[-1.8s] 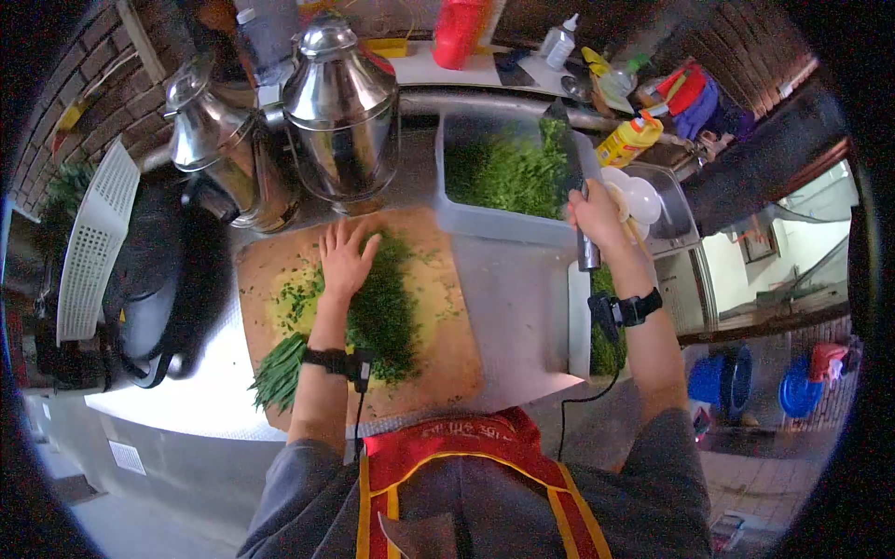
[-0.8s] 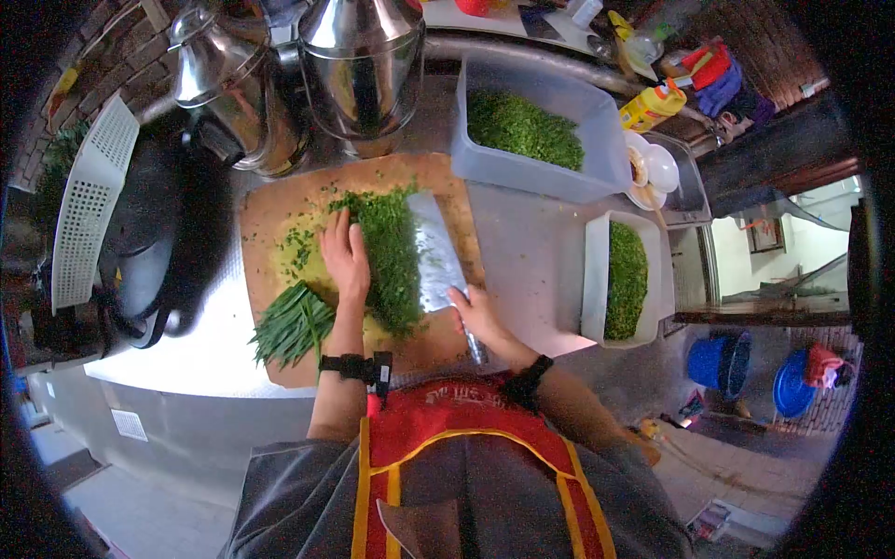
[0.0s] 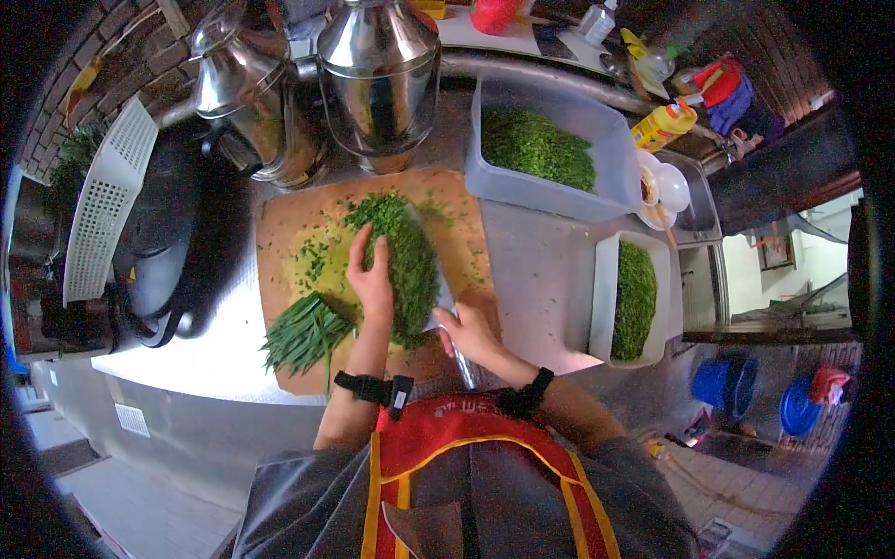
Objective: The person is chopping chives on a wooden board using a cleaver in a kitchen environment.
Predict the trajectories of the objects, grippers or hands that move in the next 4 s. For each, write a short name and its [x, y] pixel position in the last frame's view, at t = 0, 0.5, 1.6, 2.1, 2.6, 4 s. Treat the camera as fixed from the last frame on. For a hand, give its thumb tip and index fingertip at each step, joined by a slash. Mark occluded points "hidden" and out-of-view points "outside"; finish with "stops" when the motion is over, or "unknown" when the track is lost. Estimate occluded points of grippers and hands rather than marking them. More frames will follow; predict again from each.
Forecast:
steel cleaver: [438, 286] [512, 251] [494, 253] [442, 207] [437, 303] [432, 280]
pile of chopped chives: [407, 266] [474, 214] [393, 291] [400, 312] [407, 312] [433, 264]
left hand: [382, 241]/[370, 229] [452, 161]/[441, 150] [362, 196]/[352, 185] [402, 268]/[400, 244] [371, 260]/[367, 242] [415, 248]/[405, 228]
right hand: [438, 311]/[444, 327] [502, 272]/[503, 286] [519, 290]/[526, 305] [487, 242]/[486, 237] [490, 323]/[501, 324] [442, 318]/[447, 334]

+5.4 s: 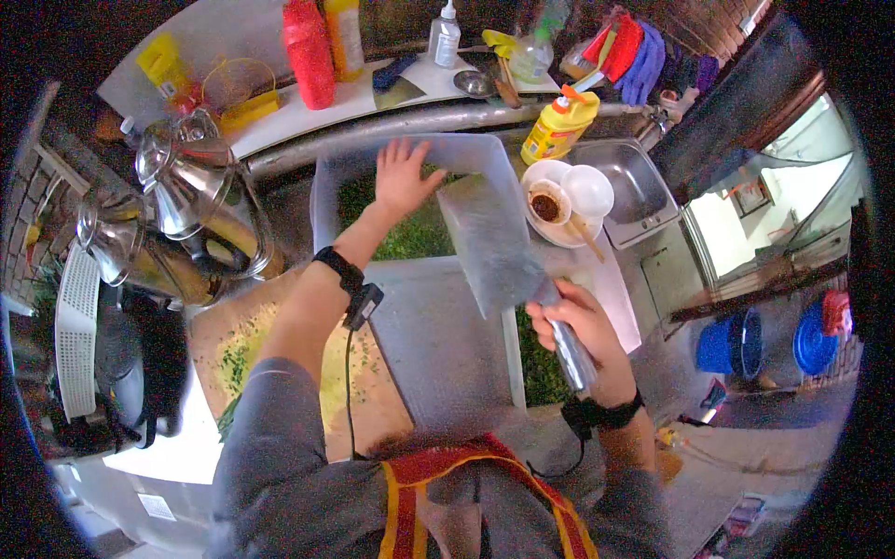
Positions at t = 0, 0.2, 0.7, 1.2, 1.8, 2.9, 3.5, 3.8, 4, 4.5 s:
steel cleaver: [501, 259] [510, 285] [346, 373] [327, 361] [288, 398] [342, 348] [355, 331] stops
small bunch of short chive leaves: [239, 429] [239, 429] [239, 429] [239, 429] [238, 428] [255, 392] [274, 372] [266, 386] [244, 395] [244, 395]
left hand: [439, 166]/[427, 144] [420, 157]/[406, 150] [222, 318]/[223, 305] [154, 404]/[151, 396] [256, 456]/[252, 451] [264, 408]/[249, 377] [264, 390]/[253, 359] [232, 381]/[242, 373] [240, 389]/[237, 362] [239, 336]/[249, 316]
right hand: [551, 315]/[536, 301] [552, 354]/[546, 343] [413, 409]/[406, 386] [380, 396]/[371, 372] [270, 444]/[237, 428] [394, 414]/[404, 395] [281, 444]/[283, 435] [271, 411]/[273, 395] [251, 393]/[232, 387] [233, 383]/[232, 343]

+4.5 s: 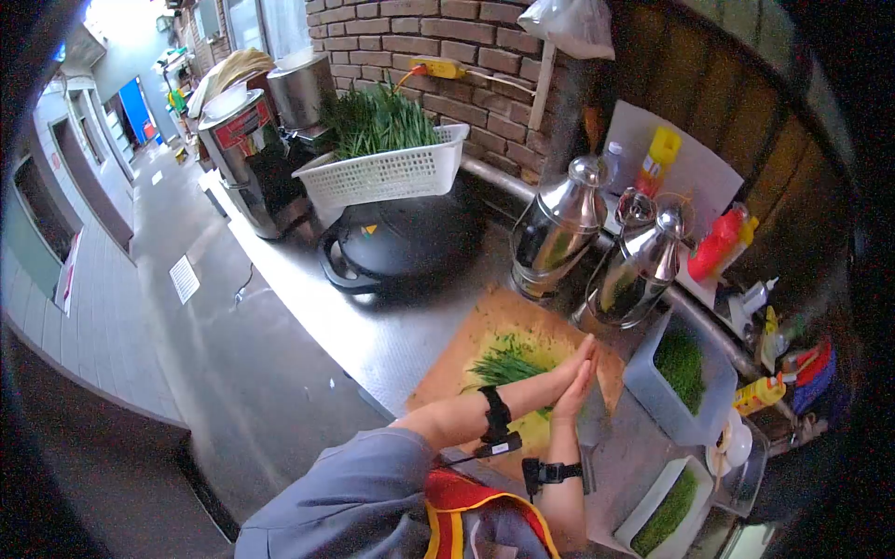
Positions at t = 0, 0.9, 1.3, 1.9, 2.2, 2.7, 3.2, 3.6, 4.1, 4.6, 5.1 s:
white perforated plastic basket: [382, 169] [386, 168] [406, 212] [416, 224] stops
large bunch of long chives: [380, 123] [380, 123] [380, 123] [380, 123] [380, 123] [424, 151] [418, 149] [417, 146] [420, 139] [406, 104] [406, 113]
left hand: [596, 347]/[599, 343] [385, 180]/[381, 175] [390, 251]/[393, 243] [371, 235]/[382, 226] [385, 251]/[392, 245] [356, 205]/[369, 202] [389, 176]/[384, 182] [401, 170]/[401, 169] [408, 146]/[420, 158] [388, 97]/[404, 103] [352, 51]/[369, 33]
right hand: [583, 367]/[595, 347] [404, 171]/[406, 140] [402, 202]/[411, 187] [451, 210]/[484, 208] [453, 209]/[491, 204] [455, 214]/[473, 202] [429, 190]/[442, 187] [417, 179]/[425, 182] [413, 158]/[412, 166] [383, 109]/[391, 105] [342, 68]/[365, 58]

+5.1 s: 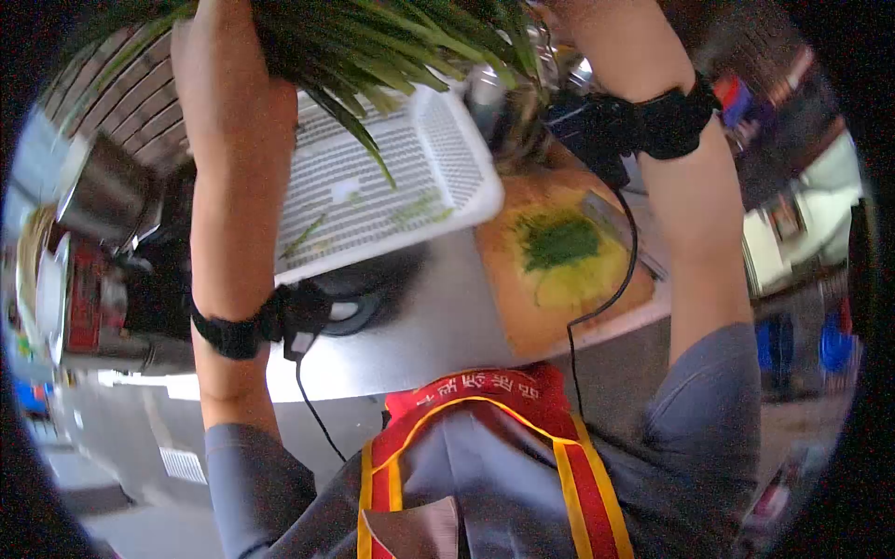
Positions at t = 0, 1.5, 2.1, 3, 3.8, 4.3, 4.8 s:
white perforated plastic basket: [357, 189] [357, 189] [386, 229] [420, 216] [516, 185] [536, 185] [548, 177]
large bunch of long chives: [371, 42] [536, 254] [487, 371] stops
few loose chive strands: [302, 235] [302, 235] [343, 310] [328, 214] [337, 162] [394, 174] [495, 198]
left hand: outside [592, 275]/[587, 276] [386, 285]/[348, 260] [362, 232]/[351, 226] [411, 167]/[401, 183] [428, 209]/[412, 196] [537, 246]/[537, 228]
right hand: outside [581, 251]/[559, 207] [519, 190]/[507, 184] [587, 247]/[572, 232] [649, 298]/[645, 279] [664, 322]/[661, 297] [668, 326]/[668, 303]

